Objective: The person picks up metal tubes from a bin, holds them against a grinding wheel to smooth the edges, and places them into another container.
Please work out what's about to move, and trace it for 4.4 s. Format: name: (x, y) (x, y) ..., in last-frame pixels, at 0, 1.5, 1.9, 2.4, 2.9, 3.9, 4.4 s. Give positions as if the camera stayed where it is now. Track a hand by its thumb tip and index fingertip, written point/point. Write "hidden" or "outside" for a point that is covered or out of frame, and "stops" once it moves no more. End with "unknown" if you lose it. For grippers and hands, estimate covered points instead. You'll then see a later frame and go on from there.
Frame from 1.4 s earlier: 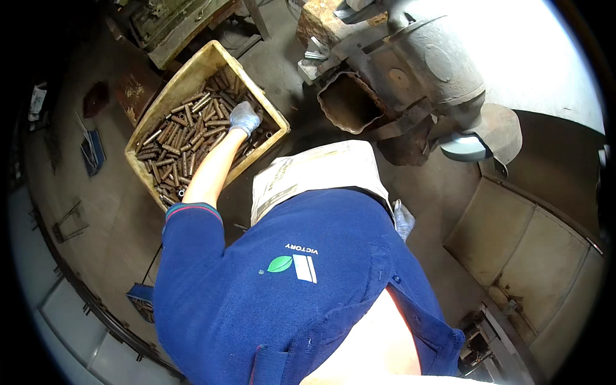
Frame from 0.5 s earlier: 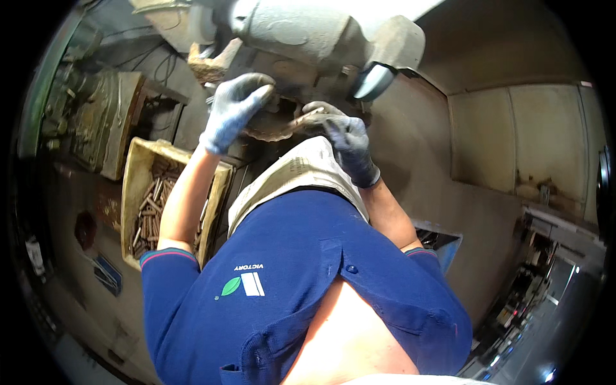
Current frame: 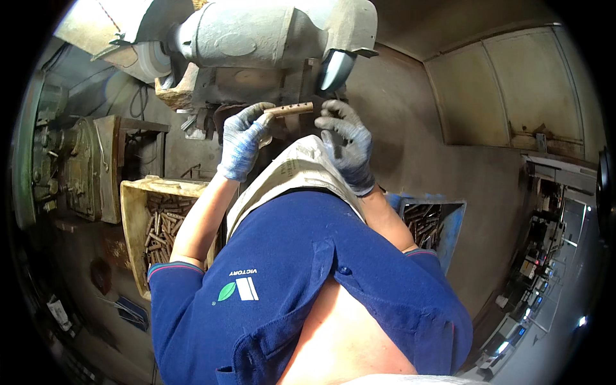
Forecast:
perforated metal tube: (289, 109) (338, 98) (311, 93) (328, 97) (308, 96) (325, 108) (329, 98)
left hand: (273, 115)/(277, 109) (322, 98)/(323, 96) (295, 95)/(295, 92) (313, 94)/(314, 93) (288, 97)/(289, 96) (303, 107)/(304, 104) (312, 98)/(315, 97)
right hand: (317, 134)/(316, 123) (351, 110)/(348, 112) (328, 103)/(325, 108) (342, 104)/(337, 110) (326, 111)/(322, 106) (340, 132)/(341, 121) (343, 113)/(343, 107)

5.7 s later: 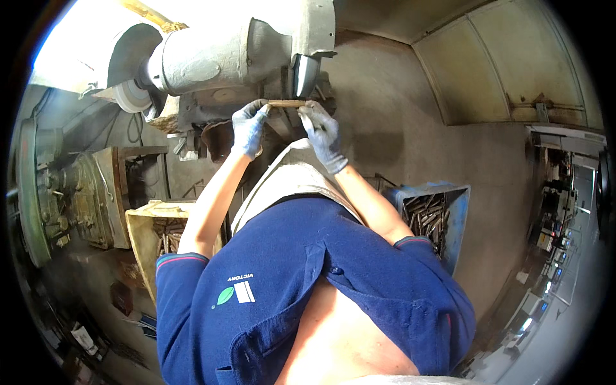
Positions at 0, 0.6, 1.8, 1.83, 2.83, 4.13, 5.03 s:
perforated metal tube: (286, 103) (397, 163) hidden hidden hidden hidden hidden
perforated metal tube: hidden hidden hidden hidden (172, 236) (294, 130) (321, 102)
left hand: (268, 108)/(270, 106) (280, 133)/(280, 132) (199, 222)/(194, 219) (201, 220)/(196, 218) (176, 242)/(179, 237) (271, 134)/(272, 128) (304, 103)/(308, 102)
right hand: (301, 120)/(302, 112) (388, 189)/(402, 180) (383, 141)/(385, 139) (382, 139)/(383, 138) (364, 174)/(362, 169) (305, 156)/(310, 140) (338, 115)/(338, 109)

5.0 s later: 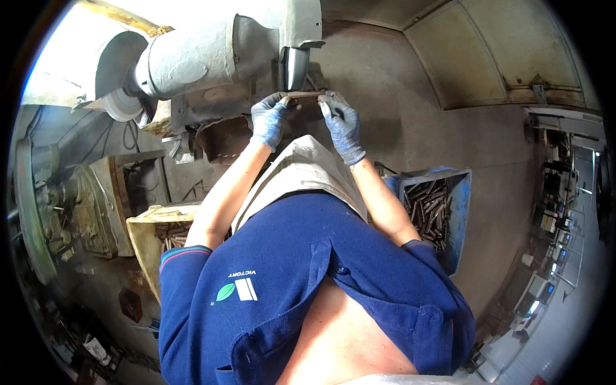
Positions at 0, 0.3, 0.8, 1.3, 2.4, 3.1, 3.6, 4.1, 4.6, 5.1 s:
perforated metal tube: (304, 94) (299, 93) (301, 93) (281, 94) (292, 106) (287, 110) (292, 109) (299, 108) (300, 101) (300, 97)
left hand: (288, 97)/(292, 96) (283, 96)/(287, 94) (284, 96)/(288, 95) (267, 96)/(271, 94) (262, 108)/(267, 104) (258, 104)/(261, 112) (261, 106)/(266, 104) (276, 113)/(278, 110) (280, 106)/(282, 103) (285, 100)/(288, 98)
right hand: (321, 105)/(321, 100) (315, 102)/(314, 100) (315, 100)/(315, 107) (299, 98)/(297, 103) (305, 129)/(310, 116) (294, 134)/(299, 120) (302, 132)/(303, 123) (315, 126)/(315, 117) (315, 118)/(316, 109) (317, 109)/(316, 104)

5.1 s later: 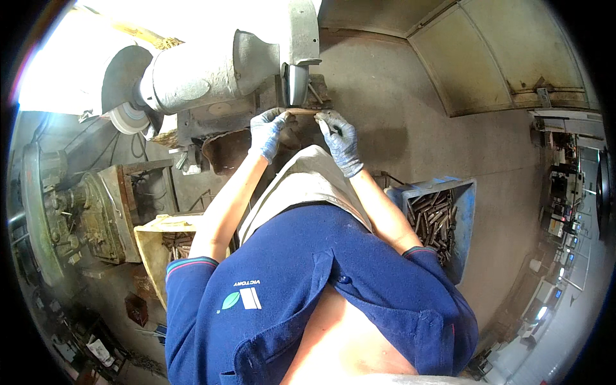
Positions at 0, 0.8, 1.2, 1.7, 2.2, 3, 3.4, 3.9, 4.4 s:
perforated metal tube: (302, 111) (289, 109) (292, 108) (298, 119) (302, 121) (290, 127) (310, 135) hidden hidden
left hand: (288, 114)/(291, 112) (274, 112)/(276, 111) (279, 110)/(280, 109) (276, 125)/(277, 120) (278, 130)/(279, 122) (270, 132)/(273, 132) (288, 135)/(292, 138) (247, 147)/(252, 145) (175, 228)/(175, 224)
right hand: (319, 122)/(318, 118) (308, 115)/(306, 115) (312, 112)/(311, 123) (317, 142)/(315, 127) (317, 149)/(321, 130) (306, 130)/(308, 136) (314, 146)/(316, 147) (448, 217)/(441, 214) (404, 147)/(404, 144)

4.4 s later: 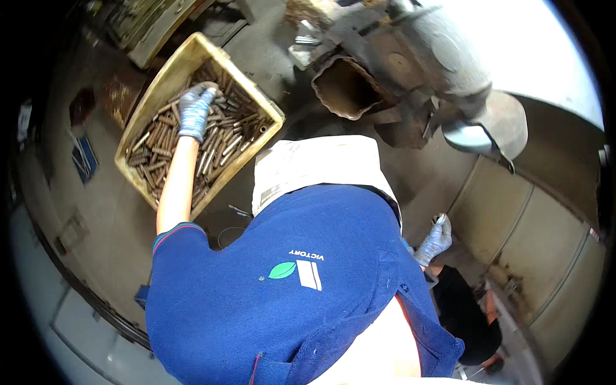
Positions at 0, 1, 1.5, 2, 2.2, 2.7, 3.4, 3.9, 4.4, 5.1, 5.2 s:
perforated metal tube: hidden hidden hidden (230, 100) (318, 95) (418, 147) (436, 149) (438, 142) (429, 121) (428, 122) (425, 117)
left hand: (214, 88)/(217, 85) (233, 124)/(231, 120) (235, 128)/(231, 120) (214, 101)/(217, 97) (295, 83)/(301, 81) (409, 125)/(405, 131) (423, 134)/(424, 129) (432, 131)/(432, 131) (418, 108)/(419, 107) (417, 107)/(418, 107) (413, 102)/(415, 102)
right hand: (441, 218)/(440, 215) (412, 196)/(412, 194) (408, 197)/(406, 196) (410, 194)/(409, 192) (401, 173)/(406, 163) (413, 169)/(429, 164) (438, 169)/(440, 165) (438, 163)/(437, 156) (435, 143)/(432, 138) stops

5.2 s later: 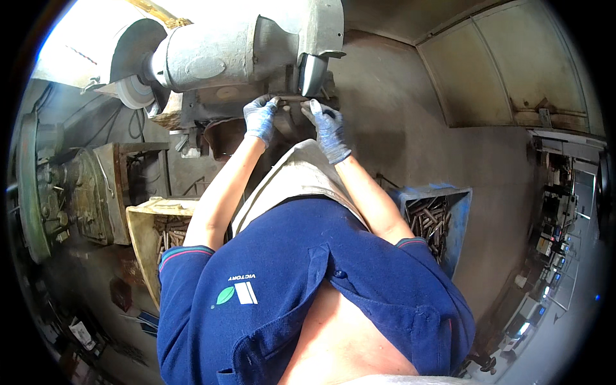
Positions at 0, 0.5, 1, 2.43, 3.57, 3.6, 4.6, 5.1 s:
perforated metal tube: (291, 98) (301, 112) (301, 113) (293, 119) (301, 99) (296, 99) (288, 98) (290, 116)
left hand: (276, 99)/(278, 96) (277, 117)/(280, 112) (275, 117)/(279, 112) (271, 108)/(274, 113) (285, 99)/(288, 98) (281, 99)/(284, 98) (270, 99)/(273, 98) (267, 121)/(271, 115)
right hand: (312, 104)/(306, 104) (313, 143)/(319, 123) (313, 145)/(320, 124) (304, 148)/(308, 126) (318, 110)/(316, 109) (314, 110)/(312, 109) (306, 111)/(303, 104) (303, 151)/(312, 126)

